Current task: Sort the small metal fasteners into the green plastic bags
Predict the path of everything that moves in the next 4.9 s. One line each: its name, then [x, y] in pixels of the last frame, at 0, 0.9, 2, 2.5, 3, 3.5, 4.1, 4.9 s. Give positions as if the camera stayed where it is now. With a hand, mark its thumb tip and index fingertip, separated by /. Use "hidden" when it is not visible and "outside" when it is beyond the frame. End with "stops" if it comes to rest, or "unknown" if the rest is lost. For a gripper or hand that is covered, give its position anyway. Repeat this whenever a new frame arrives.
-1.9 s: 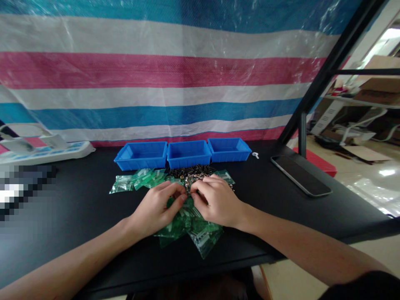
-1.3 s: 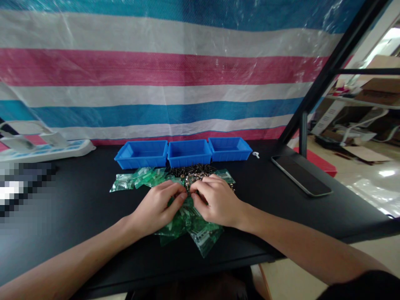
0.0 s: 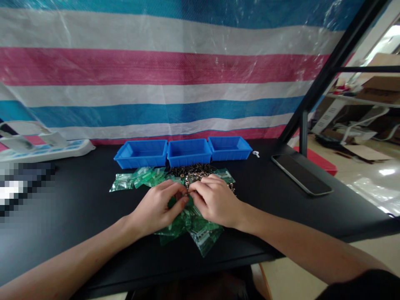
right hand: [192, 192]/[191, 194] [192, 191]/[190, 192] [191, 193]/[189, 195] [191, 193]/[189, 195] [191, 192]/[186, 191] [192, 189]/[188, 186] [193, 190]/[188, 187] [191, 189]/[188, 191]

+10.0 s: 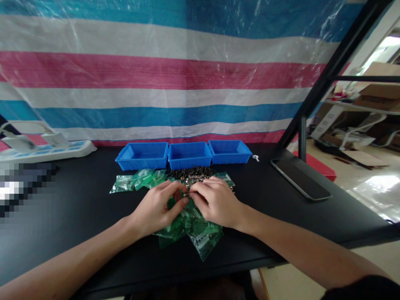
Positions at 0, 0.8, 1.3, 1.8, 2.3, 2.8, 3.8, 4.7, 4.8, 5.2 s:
small metal fastener: [188, 194] [195, 182] [229, 149] hidden hidden hidden hidden hidden hidden hidden
left hand: [185, 198]/[186, 194] [183, 191]/[185, 192] [180, 186]/[185, 184] [177, 186]/[187, 181] [179, 189]/[189, 183] [181, 179]/[182, 175] [186, 190]/[191, 189] stops
right hand: [192, 194]/[192, 195] [198, 182]/[196, 184] [232, 148]/[231, 148] [233, 151]/[231, 152] [218, 159]/[218, 159] [204, 176]/[204, 174] [193, 198]/[193, 194] [192, 198]/[198, 200] [192, 200]/[198, 202] [192, 201]/[199, 204]

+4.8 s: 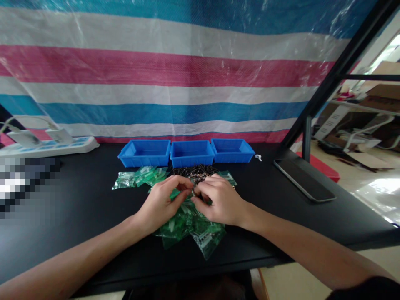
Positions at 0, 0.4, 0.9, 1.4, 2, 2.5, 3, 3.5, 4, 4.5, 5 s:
left hand: [188, 190]/[192, 187] [188, 191]/[192, 188] [186, 193]/[190, 194] [185, 192]/[190, 193] [185, 193]/[192, 188] [186, 192]/[192, 189] [186, 192]/[191, 189] [185, 190]/[190, 188] [185, 190]/[190, 188] [185, 190]/[189, 191] [182, 190]/[186, 194]
right hand: [194, 198]/[200, 200] [194, 199]/[201, 202] [193, 201]/[199, 203] [193, 200]/[199, 202] [193, 200]/[198, 202] [193, 200]/[197, 202] [194, 197]/[198, 199] [194, 194]/[194, 192] [194, 193]/[194, 191] [195, 195]/[192, 193] [194, 194]/[191, 189]

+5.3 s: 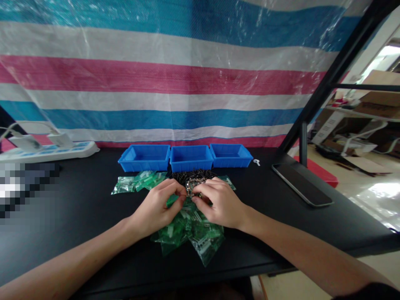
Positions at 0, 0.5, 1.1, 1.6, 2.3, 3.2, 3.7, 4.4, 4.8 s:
right hand: [194, 199]/[193, 195] [195, 199]/[195, 198] [195, 200]/[195, 200] [193, 202]/[193, 199] [194, 201]/[193, 201] [193, 199]/[192, 198] [193, 200]/[191, 198] [193, 202]/[192, 198] [192, 203]/[197, 203]

